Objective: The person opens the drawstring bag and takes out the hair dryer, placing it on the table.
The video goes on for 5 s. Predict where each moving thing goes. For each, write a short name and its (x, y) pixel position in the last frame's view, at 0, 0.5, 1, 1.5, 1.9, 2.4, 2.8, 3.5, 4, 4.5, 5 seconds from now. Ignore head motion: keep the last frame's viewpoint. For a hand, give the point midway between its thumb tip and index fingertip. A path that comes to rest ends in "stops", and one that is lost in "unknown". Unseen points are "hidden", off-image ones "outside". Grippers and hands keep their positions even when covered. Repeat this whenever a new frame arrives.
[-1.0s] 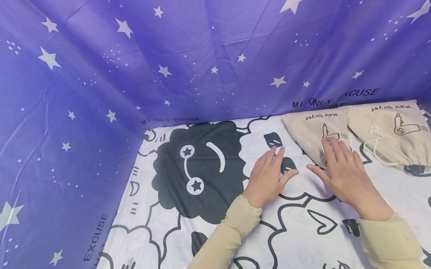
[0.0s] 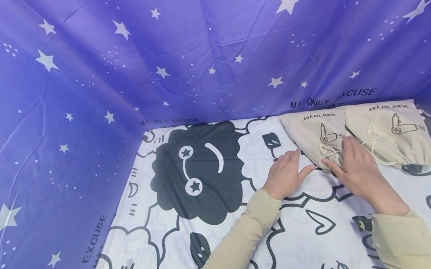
beige drawstring hair dryer bag: (321, 134) (321, 134) (321, 134) (320, 135) (320, 134) (317, 133) (316, 133) (308, 134) (304, 134) (298, 135) (290, 136)
left hand: (313, 157) (318, 160) (327, 165) (333, 166) (336, 166) (334, 165) (330, 165) (323, 165) (318, 165) (312, 166) (304, 165)
right hand: (342, 147) (352, 147) (347, 155) (346, 156) (345, 154) (344, 151) (338, 152) (330, 152) (325, 153) (318, 153) (311, 153)

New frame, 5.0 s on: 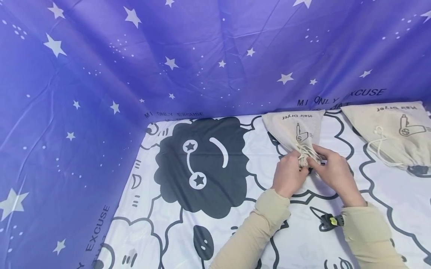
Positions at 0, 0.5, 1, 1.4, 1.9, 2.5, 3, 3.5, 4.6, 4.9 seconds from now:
beige drawstring hair dryer bag: (298, 133) (290, 134) (285, 134) (280, 134) (276, 134) (267, 133) (258, 134) (250, 133) (234, 137) (230, 137)
left hand: (311, 163) (303, 163) (298, 163) (292, 164) (287, 163) (277, 162) (269, 162) (261, 160) (240, 165) (235, 165)
right hand: (318, 151) (309, 152) (303, 153) (298, 153) (292, 153) (282, 152) (273, 151) (265, 150) (245, 153) (240, 155)

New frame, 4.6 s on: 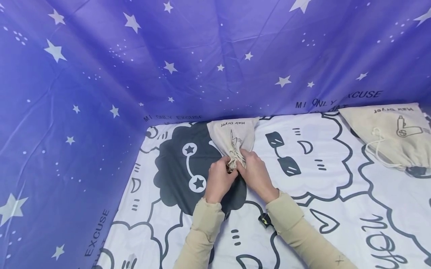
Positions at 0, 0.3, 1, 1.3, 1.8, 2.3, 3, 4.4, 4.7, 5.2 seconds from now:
left hand: (240, 167) (235, 168) (233, 169) (233, 168) (234, 168) (233, 165) (229, 165) (224, 169) stops
right hand: (244, 156) (240, 157) (240, 165) (241, 165) (242, 165) (241, 162) (243, 163) (250, 170) (250, 170) (252, 167)

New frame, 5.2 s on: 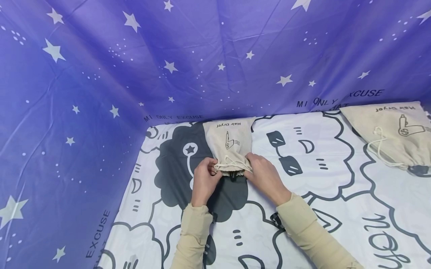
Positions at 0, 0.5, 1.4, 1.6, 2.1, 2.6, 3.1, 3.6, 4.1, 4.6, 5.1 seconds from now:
beige drawstring hair dryer bag: (230, 143) (230, 143) (230, 144) (230, 145) (230, 145) (231, 144) (230, 145) (229, 146) (227, 147) (225, 148) (223, 150)
dark green hair dryer: (233, 176) (233, 176) (233, 176) (233, 176) (233, 176) (233, 176) (233, 176) (228, 177) (222, 177) (217, 178) (211, 180)
left hand: (224, 168) (223, 168) (219, 169) (216, 169) (215, 169) (211, 169) (208, 169) (207, 170) (202, 167) (200, 166) (197, 161)
right hand: (253, 167) (254, 168) (259, 168) (261, 167) (261, 167) (262, 167) (265, 167) (263, 172) (256, 178) (250, 184) (243, 188)

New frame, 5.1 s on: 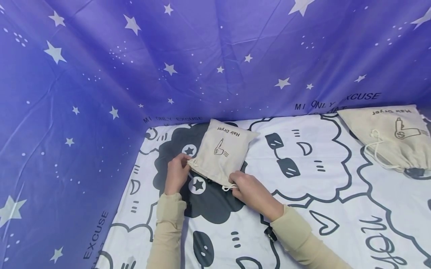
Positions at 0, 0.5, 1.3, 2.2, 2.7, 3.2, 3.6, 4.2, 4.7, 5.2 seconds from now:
dark green hair dryer: (209, 181) hidden hidden (203, 182) (204, 182) (204, 180) (200, 181) (197, 183) (194, 180) (194, 179)
left hand: (196, 162) (194, 159) (191, 163) (208, 182) (212, 183) (212, 182) (208, 183) (197, 186) (190, 185) (203, 179)
right hand: (241, 189) (232, 193) (236, 183) (261, 142) (260, 139) (260, 138) (263, 139) (267, 138) (270, 139) (262, 136)

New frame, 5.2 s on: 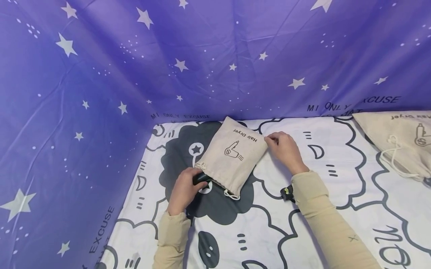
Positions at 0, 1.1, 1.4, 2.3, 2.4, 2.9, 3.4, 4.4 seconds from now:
dark green hair dryer: (201, 179) (200, 179) (204, 178) (209, 179) (209, 180) (212, 182) (214, 183) (208, 186)
left hand: (210, 179) (202, 180) (212, 179) (208, 180) (207, 181) (202, 184) (214, 184) (200, 191)

